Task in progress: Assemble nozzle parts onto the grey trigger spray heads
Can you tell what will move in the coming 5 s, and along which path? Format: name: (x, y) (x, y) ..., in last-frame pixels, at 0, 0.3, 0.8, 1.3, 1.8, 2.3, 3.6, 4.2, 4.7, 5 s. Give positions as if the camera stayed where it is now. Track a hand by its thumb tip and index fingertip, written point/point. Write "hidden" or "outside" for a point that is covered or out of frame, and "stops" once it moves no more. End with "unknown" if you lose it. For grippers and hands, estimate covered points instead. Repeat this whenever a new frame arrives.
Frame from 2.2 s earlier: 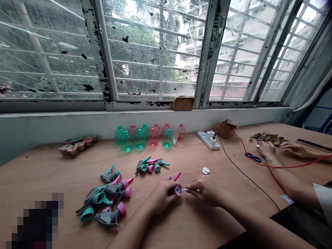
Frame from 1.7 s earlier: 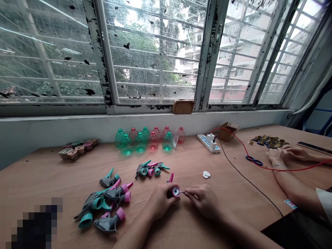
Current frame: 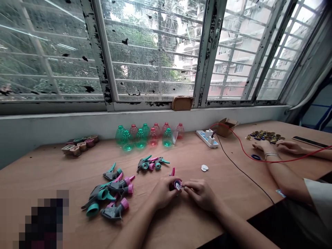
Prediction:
grey spray head with pink collar and trigger: (175, 183) (174, 183) (174, 183) (166, 174) (134, 177) (102, 179) stops
grey spray head with teal collar and trigger: (143, 164) (143, 164) (143, 164) (143, 164) (143, 164) (145, 165) (169, 180) (170, 182) stops
metal tweezers: (184, 186) (193, 177) (210, 166) (180, 163) (177, 170) (176, 170) (179, 178) (180, 182) (180, 182) (182, 180)
small white washer: (178, 186) (187, 175) (204, 167) hidden hidden hidden hidden hidden hidden hidden
left hand: (180, 190)/(184, 182) (178, 191)/(182, 182) (177, 192)/(182, 183) (166, 181)/(171, 172) (132, 169)/(131, 167) (141, 170)/(148, 164) (171, 186)/(176, 177) (171, 187)/(176, 184) (170, 188)/(174, 187) (172, 189)/(177, 185)
right hand: (186, 188)/(180, 188) (195, 178)/(191, 178) (211, 166)/(212, 170) (183, 167)/(180, 169) (181, 172)/(178, 174) (181, 172)/(178, 175) (182, 178)/(183, 181) (183, 181)/(188, 189) (182, 183)/(187, 192) (183, 181)/(187, 187)

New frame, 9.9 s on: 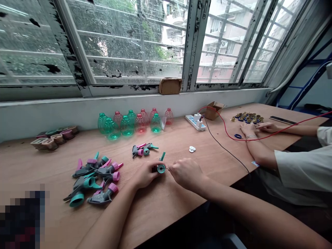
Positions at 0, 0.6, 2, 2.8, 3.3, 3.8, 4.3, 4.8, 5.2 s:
grey spray head with teal collar and trigger: (159, 168) (160, 168) (162, 172) (161, 171) (160, 170) (161, 169) (161, 169) (157, 164) (129, 148)
small white washer: (161, 169) (162, 169) (164, 173) (163, 171) (163, 170) (160, 176) (160, 176) (160, 176) (163, 173)
left hand: (161, 173)/(166, 171) (163, 173)/(169, 168) (166, 176)/(172, 171) (165, 175)/(170, 171) (165, 175)/(169, 170) (164, 174)/(168, 169) (162, 171)/(167, 166) (158, 165)/(163, 163) (134, 156)/(139, 146)
right hand: (172, 169)/(175, 174) (171, 169)/(177, 173) (173, 168)/(175, 170) (173, 171)/(168, 169) (171, 170)/(168, 170) (172, 168)/(169, 169) (171, 175)/(167, 168) (170, 176)/(166, 171) (166, 173)/(162, 172)

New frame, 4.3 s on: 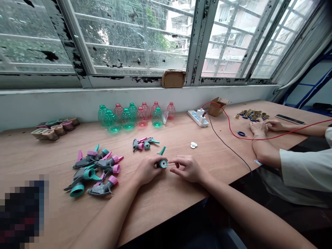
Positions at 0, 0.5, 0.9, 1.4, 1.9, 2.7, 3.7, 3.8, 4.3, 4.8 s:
grey spray head with teal collar and trigger: (161, 163) (157, 158) (129, 141) (118, 148) (106, 155) stops
grey spray head with pink collar and trigger: (138, 145) (138, 145) (138, 145) (138, 145) (139, 146) (159, 157) (158, 160) stops
metal tweezers: (172, 163) (170, 165) (167, 165) (165, 161) (176, 163) (194, 136) (170, 160) (170, 160) (169, 162) (170, 163)
small white washer: (160, 171) (160, 171) (163, 168) (171, 166) (179, 165) (193, 145) hidden hidden hidden hidden
left hand: (162, 166)/(167, 161) (158, 159)/(164, 157) (134, 149)/(140, 140) (121, 151)/(118, 146) (138, 153)/(145, 146) (157, 163)/(165, 155) (162, 166)/(166, 159) (162, 166)/(167, 158) (162, 167)/(168, 164) (162, 166)/(166, 161)
right hand: (171, 170)/(168, 163) (170, 170)/(166, 166) (167, 168)/(162, 166) (168, 168)/(168, 164) (179, 167)/(178, 163) (190, 143)/(192, 143) (173, 159)/(175, 162) (173, 160)/(177, 164) (171, 163)/(176, 166) (173, 165)/(170, 165)

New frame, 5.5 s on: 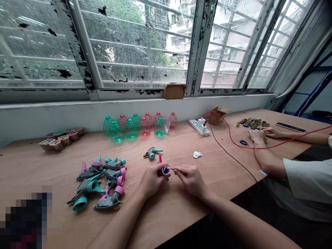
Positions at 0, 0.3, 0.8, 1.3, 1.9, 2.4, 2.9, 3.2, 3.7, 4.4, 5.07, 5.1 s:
grey spray head with pink collar and trigger: (163, 170) (163, 170) (162, 171) (162, 171) (125, 158) (133, 168) stops
grey spray head with teal collar and trigger: (151, 154) (151, 154) (151, 154) (151, 154) (151, 154) (154, 157) (163, 170) (159, 168) (161, 169) stops
metal tweezers: (173, 169) (173, 170) (180, 163) (202, 151) (166, 159) (172, 156) (172, 157) (169, 165) (170, 169) (171, 173) (171, 168) (170, 168)
small white washer: (166, 170) (166, 170) (175, 161) (197, 153) hidden hidden hidden hidden hidden hidden hidden hidden
left hand: (170, 174)/(170, 172) (170, 175)/(170, 173) (166, 175)/(169, 171) (163, 176)/(168, 170) (137, 162)/(133, 158) (152, 164)/(158, 159) (162, 175)/(168, 168) (163, 174)/(166, 165) (162, 175)/(169, 169) stops
right hand: (175, 171)/(171, 174) (173, 172)/(169, 172) (181, 164)/(178, 163) (204, 149)/(206, 153) (170, 162)/(165, 160) (173, 159)/(169, 157) (174, 159)/(171, 158) (172, 164)/(175, 167) (174, 169)/(179, 172) (175, 174)/(176, 177) (179, 169)/(177, 172) (179, 169)/(176, 172)

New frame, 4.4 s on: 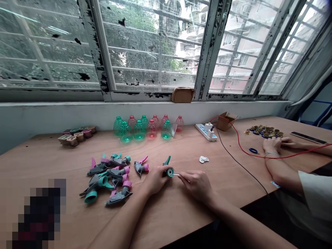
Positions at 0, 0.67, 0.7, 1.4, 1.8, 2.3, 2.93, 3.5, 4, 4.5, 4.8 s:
right hand: (181, 177)/(182, 180) (185, 172)/(182, 175) (185, 172)/(182, 175) (182, 175)/(185, 179) (184, 174)/(190, 179) (182, 177)/(185, 184) (186, 175)/(184, 176) (183, 178)/(179, 179) (185, 179)/(180, 178) stops

